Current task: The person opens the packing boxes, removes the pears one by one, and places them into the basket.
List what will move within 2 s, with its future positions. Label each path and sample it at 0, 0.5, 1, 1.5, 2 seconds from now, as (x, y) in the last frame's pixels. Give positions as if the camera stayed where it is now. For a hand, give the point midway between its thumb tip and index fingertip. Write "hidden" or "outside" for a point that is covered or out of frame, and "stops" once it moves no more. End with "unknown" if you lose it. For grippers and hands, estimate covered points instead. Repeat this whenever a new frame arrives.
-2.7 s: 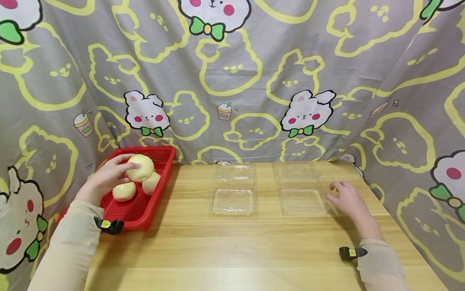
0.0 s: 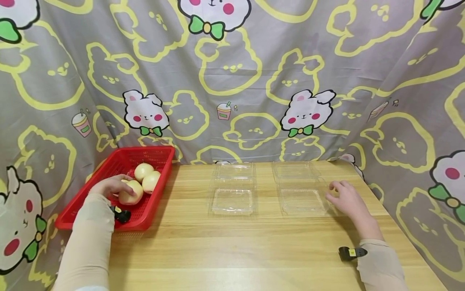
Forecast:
left hand: (131, 188) (129, 187) (126, 182) (123, 174) (129, 164)

